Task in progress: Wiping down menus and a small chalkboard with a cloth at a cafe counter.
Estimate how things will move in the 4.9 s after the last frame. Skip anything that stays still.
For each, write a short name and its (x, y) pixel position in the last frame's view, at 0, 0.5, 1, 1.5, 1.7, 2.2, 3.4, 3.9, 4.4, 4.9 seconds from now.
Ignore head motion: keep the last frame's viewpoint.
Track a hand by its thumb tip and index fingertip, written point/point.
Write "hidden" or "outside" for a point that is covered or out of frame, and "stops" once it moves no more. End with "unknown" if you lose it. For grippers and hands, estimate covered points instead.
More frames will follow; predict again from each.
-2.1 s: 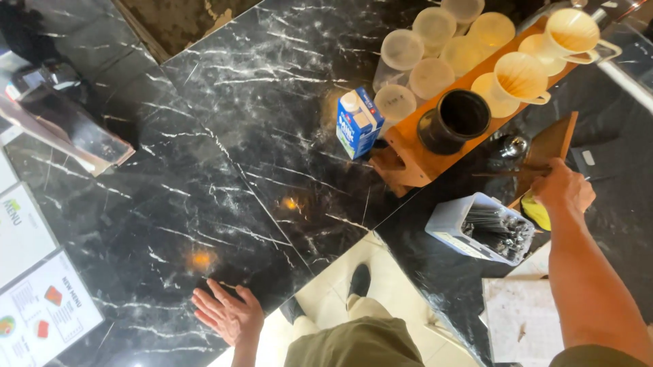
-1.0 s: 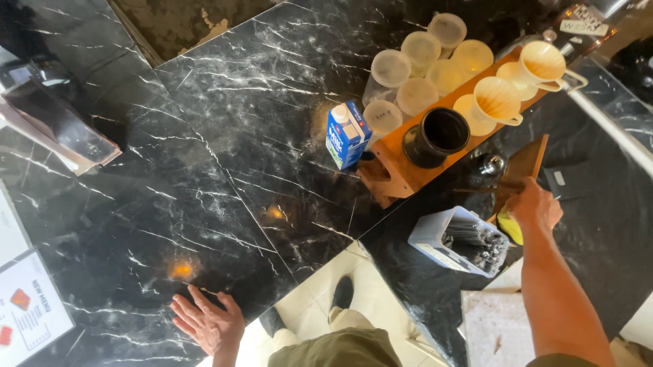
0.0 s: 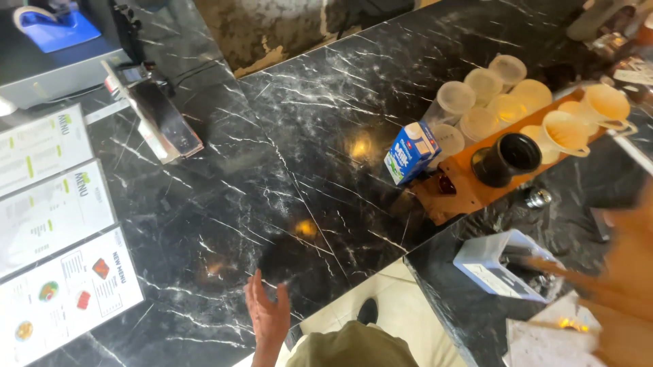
small wood-framed chalkboard: (624, 298) (280, 238) (194, 259) (218, 274) (228, 263) (254, 249) (184, 291) (172, 289) (185, 271) (193, 283)
yellow cleaning cloth: (421, 300) (308, 338) (216, 353) (287, 290) (300, 233) (274, 196) (210, 269) (157, 258) (189, 199) (250, 206)
left hand: (281, 286)/(259, 269) (287, 334)/(260, 275) (186, 330)/(195, 284) (206, 280)/(201, 286) (216, 263)/(221, 267) (218, 275)/(220, 266) (166, 319)/(178, 297) (161, 306)/(166, 299) (169, 283)/(177, 273) (143, 293)/(148, 281)
right hand: (571, 289)/(565, 257) (291, 284)/(288, 258) (191, 300)/(191, 274) (291, 247)/(280, 256) (308, 222)/(306, 212) (274, 176)/(278, 187) (207, 285)/(209, 252) (162, 262)/(153, 243) (187, 203)/(194, 193) (248, 200)/(251, 204)

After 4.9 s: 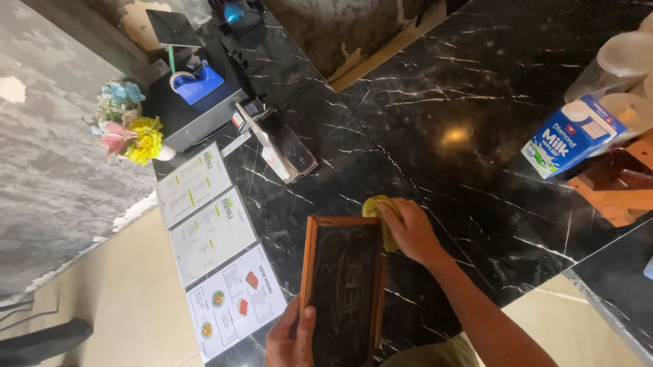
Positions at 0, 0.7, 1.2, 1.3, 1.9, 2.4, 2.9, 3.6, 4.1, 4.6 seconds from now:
small wood-framed chalkboard: (343, 296) (359, 294) (410, 300) (412, 296) (384, 301) (329, 313) (323, 326) (327, 323) (333, 318) (344, 313)
yellow cleaning cloth: (381, 216) (448, 274) (462, 268) (462, 265) (460, 262) (410, 324) (397, 320) (389, 289) (396, 280) (422, 277)
left hand: (306, 306)/(302, 294) (306, 328)/(304, 302) (379, 309)/(363, 283) (382, 306)/(353, 288) (360, 301)/(333, 295) (344, 311)/(305, 316) (330, 339)/(305, 323) (364, 351)/(340, 353) (363, 324)/(339, 311) (360, 325)/(345, 315)
right hand: (380, 210)/(380, 214) (434, 287)/(423, 264) (462, 279)/(434, 273) (462, 277)/(432, 267) (457, 265)/(454, 258) (421, 320)/(398, 318) (411, 318)/(389, 322) (404, 281)/(389, 292) (410, 272)/(395, 285) (420, 284)/(417, 267)

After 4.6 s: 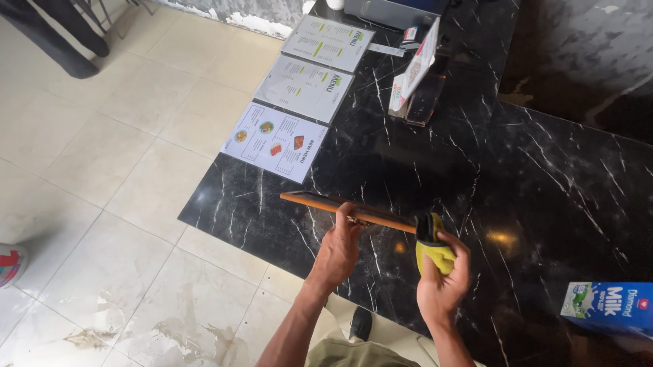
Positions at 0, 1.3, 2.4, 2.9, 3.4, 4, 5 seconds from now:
small wood-framed chalkboard: (352, 212) (364, 217) (367, 208) (363, 213) (375, 203) (386, 194) (351, 192)
yellow cleaning cloth: (433, 245) (430, 253) (423, 250) (421, 255) (426, 260) (385, 251) (397, 254)
left hand: (359, 225)/(357, 211) (369, 248)/(365, 224) (365, 237)/(365, 226) (365, 236)/(363, 222) (366, 242)/(359, 224) (323, 206)/(315, 179) (358, 266)/(355, 245)
right hand: (424, 247)/(439, 236) (426, 254)/(430, 234) (426, 246)/(430, 230) (418, 249)/(425, 231) (427, 250)/(444, 239) (379, 244)/(405, 241) (394, 251)/(409, 238)

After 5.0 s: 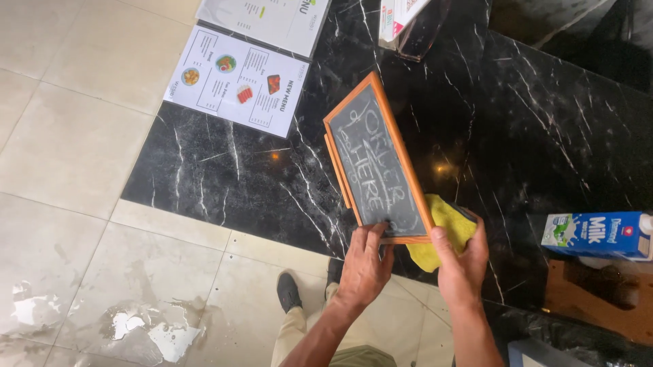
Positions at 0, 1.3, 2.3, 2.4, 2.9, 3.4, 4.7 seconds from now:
small wood-framed chalkboard: (375, 163) (358, 155) (343, 153) (327, 152) (328, 153) (339, 151) (334, 151)
yellow cleaning cloth: (441, 232) (449, 178) (369, 234) (449, 226) (419, 229) (388, 231) (413, 240)
left hand: (386, 246)/(385, 225) (322, 177)/(319, 173) (318, 183)/(312, 179) (310, 183)/(303, 179) (307, 188)/(302, 184) stops
right hand: (440, 230)/(450, 213) (454, 175)/(460, 159) (373, 250)/(375, 234) (428, 235)/(436, 222) (404, 247)/(412, 229) (382, 253)/(382, 233) (398, 261)/(402, 241)

